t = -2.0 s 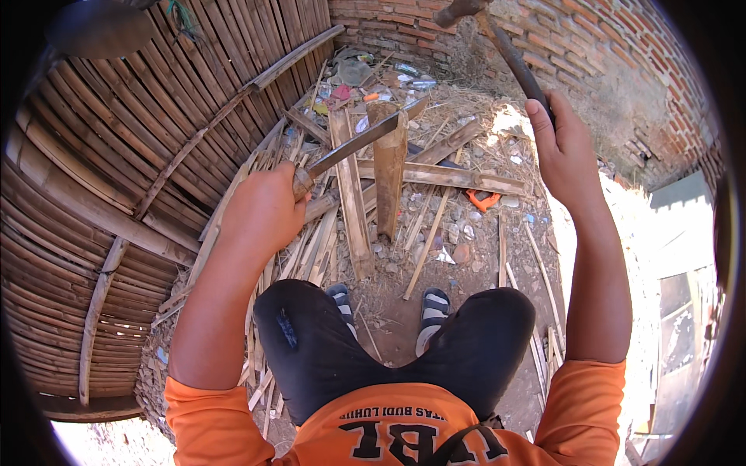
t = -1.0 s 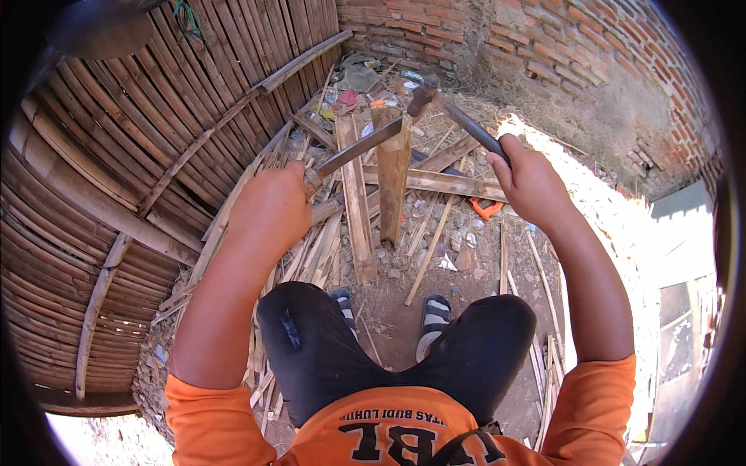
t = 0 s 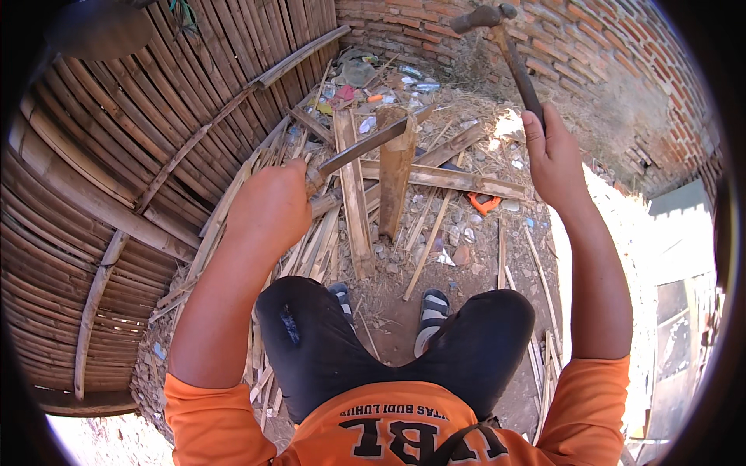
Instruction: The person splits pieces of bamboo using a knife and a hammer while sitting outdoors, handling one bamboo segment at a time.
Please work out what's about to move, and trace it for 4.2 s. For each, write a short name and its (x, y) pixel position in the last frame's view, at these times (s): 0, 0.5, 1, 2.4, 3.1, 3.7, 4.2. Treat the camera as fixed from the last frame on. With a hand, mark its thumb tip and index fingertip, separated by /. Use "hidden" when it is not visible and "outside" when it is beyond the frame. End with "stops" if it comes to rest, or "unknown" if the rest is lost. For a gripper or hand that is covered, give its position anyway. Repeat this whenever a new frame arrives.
hammer: (511, 56) (460, 120) (486, 81) (457, 116) (459, 114) (492, 53) (497, 76)
right hand: (519, 122)/(530, 132) (500, 149)/(517, 156) (511, 132)/(523, 144) (490, 148)/(504, 154) (500, 138)/(511, 146) (510, 113)/(522, 124) (505, 136)/(518, 144)

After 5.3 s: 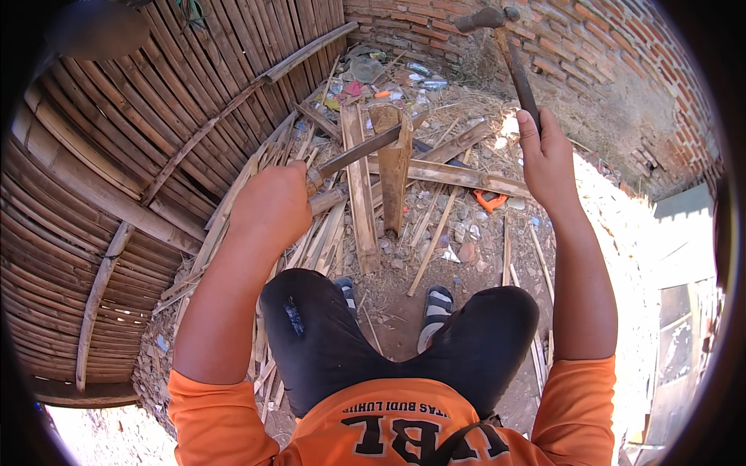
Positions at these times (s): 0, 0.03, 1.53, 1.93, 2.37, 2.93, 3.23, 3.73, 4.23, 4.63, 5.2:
long knife with wooden handle: (361, 149) (361, 149) (363, 161) (367, 156) (361, 159) (393, 161) (395, 161) (392, 166) (386, 168) (378, 171) (390, 173)
hammer: (511, 58) (513, 60) (468, 113) (473, 96) (468, 111) (468, 152) (472, 158) (474, 153) (493, 128) (496, 131) (488, 134)
thick split bamboo segment: (393, 168) (393, 167) (393, 164) (396, 161) (389, 160) (420, 161) (420, 160) (418, 163) (412, 160) (403, 160) (414, 157)
left hand: (297, 202)/(291, 189) (296, 201)/(290, 189) (306, 207)/(303, 196) (313, 201)/(302, 188) (312, 202)/(301, 190) (328, 193)/(328, 186) (331, 196)/(331, 189) (328, 200)/(329, 192) (325, 202)/(327, 193) (320, 205)/(321, 197) (331, 204)/(334, 199)
right hand: (513, 116)/(521, 129) (504, 125)/(513, 135) (485, 158)/(490, 171) (477, 156)/(477, 156) (480, 164)/(476, 171) (487, 186)/(485, 192) (492, 190)/(489, 196) (489, 189)/(487, 195) (490, 180)/(489, 187) (491, 180)/(487, 189) (494, 176)/(490, 182)

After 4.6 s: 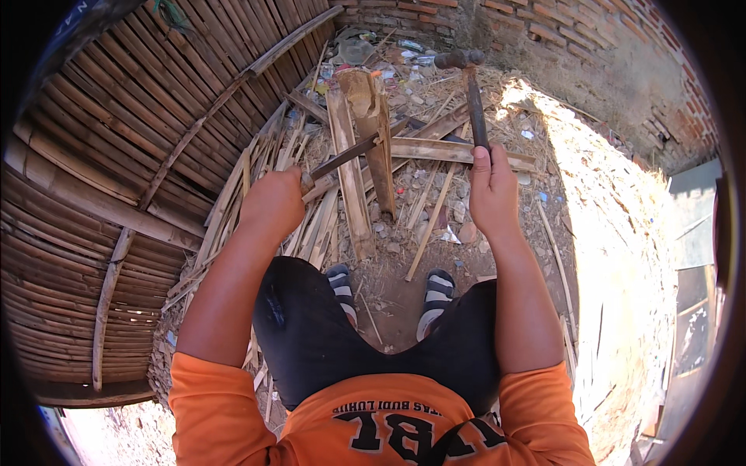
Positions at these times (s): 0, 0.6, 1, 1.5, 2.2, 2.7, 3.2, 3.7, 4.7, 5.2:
long knife with wooden handle: (349, 154) (362, 155) (357, 153) (360, 154) (360, 159) (358, 162) (355, 165) (360, 166) (362, 172) (359, 180)
hammer: (473, 97) (463, 102) (446, 111) (431, 140) (441, 130) (433, 146) (438, 137) (452, 118) (420, 157) (420, 164)
left hand: (289, 195)/(291, 187) (301, 193)/(305, 188) (321, 196)/(305, 186) (300, 194)/(302, 186) (300, 199)/(303, 190) unknown
right hand: (470, 153)/(470, 164) (473, 148)/(474, 155) (464, 157)/(464, 165) (461, 161)/(465, 174) (452, 173)/(459, 185) (454, 174)/(461, 188) (453, 173)/(457, 187) (457, 164)/(460, 178) (441, 181)/(451, 193) (435, 190)/(444, 200)

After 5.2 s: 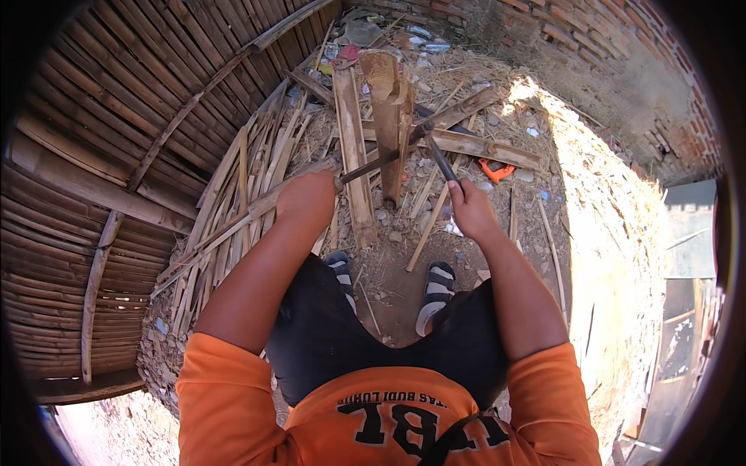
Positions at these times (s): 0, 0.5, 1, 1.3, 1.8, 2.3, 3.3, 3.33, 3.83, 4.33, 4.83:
hammer: (436, 151) (437, 137) (462, 111) (458, 120) (437, 133) (459, 109) (476, 104) (463, 119) (428, 150) (432, 144) (442, 129)
thick split bamboo segment: (390, 122) (379, 120) (390, 109) (392, 103) (390, 98) (393, 100) (401, 104) (403, 105) (394, 103) (388, 105) (387, 105)
left hand: (320, 193)/(320, 187) (316, 199)/(317, 192) (325, 189)/(327, 182) (332, 186)/(329, 178) (331, 182)/(329, 176) (341, 188)/(330, 177) (338, 187)/(338, 180) (338, 187)/(339, 180) (336, 189)/(335, 182) (329, 195)/(332, 189) (327, 199)/(329, 195)
right hand: (451, 181)/(457, 191) (453, 171)/(459, 183) (468, 148)/(468, 166) (474, 147)/(471, 166) (454, 157)/(459, 171) (466, 146)/(466, 162) (466, 150)/(469, 166) (460, 158)/(465, 173) (442, 170)/(453, 185) (448, 167)/(457, 180) (451, 160)/(457, 174)

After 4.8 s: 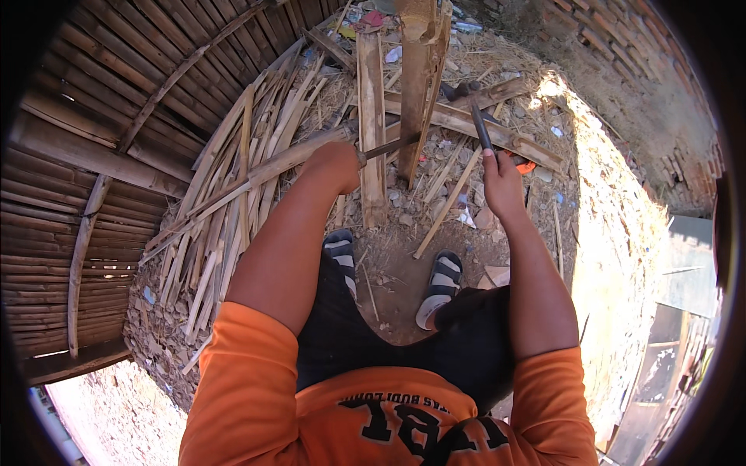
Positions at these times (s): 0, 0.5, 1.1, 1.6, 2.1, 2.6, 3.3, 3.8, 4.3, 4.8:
long knife with wooden handle: (392, 146) (392, 145) (387, 149) (367, 153) (359, 156) (366, 149) (384, 102) (396, 104) (379, 137) (378, 145)
hammer: (477, 118) (488, 103) (452, 144) (477, 105) (454, 129) (456, 126) (519, 88) (529, 79) (490, 112) (452, 152)
thick split bamboo segment: (420, 82) (420, 83) (408, 79) (375, 83) (354, 91) (366, 81) (321, 28) (313, 35) (397, 53) (391, 64)
left hand: (339, 178)/(342, 172) (342, 178)/(343, 172) (338, 180)/(339, 172) (323, 181)/(324, 167) (321, 187)/(315, 170) (322, 177)/(320, 163) (325, 153)/(320, 136) (335, 152)/(328, 143) (325, 163)/(324, 151) (330, 170)/(331, 160)
right hand: (483, 153)/(485, 168) (490, 147)/(490, 162) (468, 167)/(473, 181) (486, 142)/(485, 159) (471, 156)/(476, 175) (473, 154)/(476, 172) (527, 141)/(519, 161) (536, 145)/(520, 157) (502, 146)/(499, 167) (467, 181)/(474, 192)

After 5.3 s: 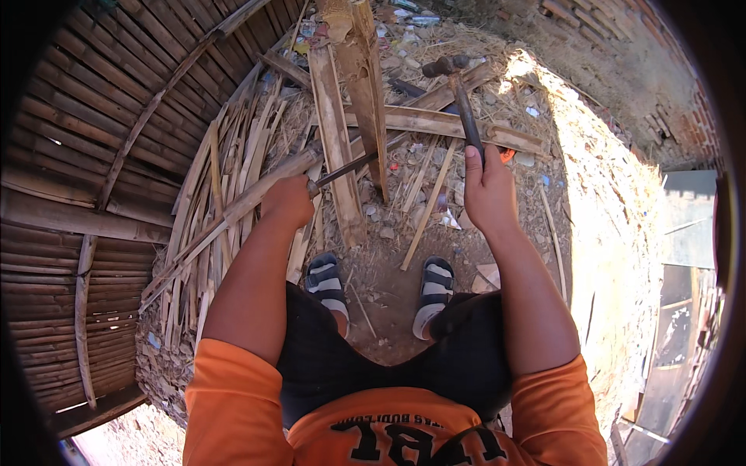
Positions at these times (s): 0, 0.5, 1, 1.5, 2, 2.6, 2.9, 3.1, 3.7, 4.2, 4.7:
long knife with wooden handle: (350, 167) (351, 169) (360, 170) (358, 175) (362, 173) (365, 179) (361, 174) (357, 173) (363, 175) (360, 177) (372, 181)
hammer: (462, 100) (426, 164) (438, 154) (442, 130) (464, 120) (426, 169) (474, 106) (429, 176) (469, 124) (452, 123) (446, 131)
thick split bamboo segment: (362, 85) (366, 85) (384, 81) (381, 86) (384, 89) (389, 88) (380, 89) (358, 85) (387, 94) (378, 95) (375, 101)
left hand: (303, 201)/(305, 191) (303, 201)/(304, 192) (310, 203)/(312, 193) (313, 207)/(312, 195) (333, 211)/(316, 200) (329, 212)/(316, 201) (326, 209)/(314, 198) (320, 208)/(310, 197) (328, 207)/(319, 198) (323, 208)/(319, 200) (336, 207)/(333, 200)
right hand: (461, 157)/(471, 174) (443, 186)/(455, 198) (446, 178)/(457, 189) (452, 169)/(458, 182) (461, 164)/(464, 177) (437, 190)/(447, 199) (458, 153)/(463, 164) (434, 197)/(444, 201) (456, 163)/(459, 179) (439, 168)/(444, 185) (449, 161)/(443, 181)

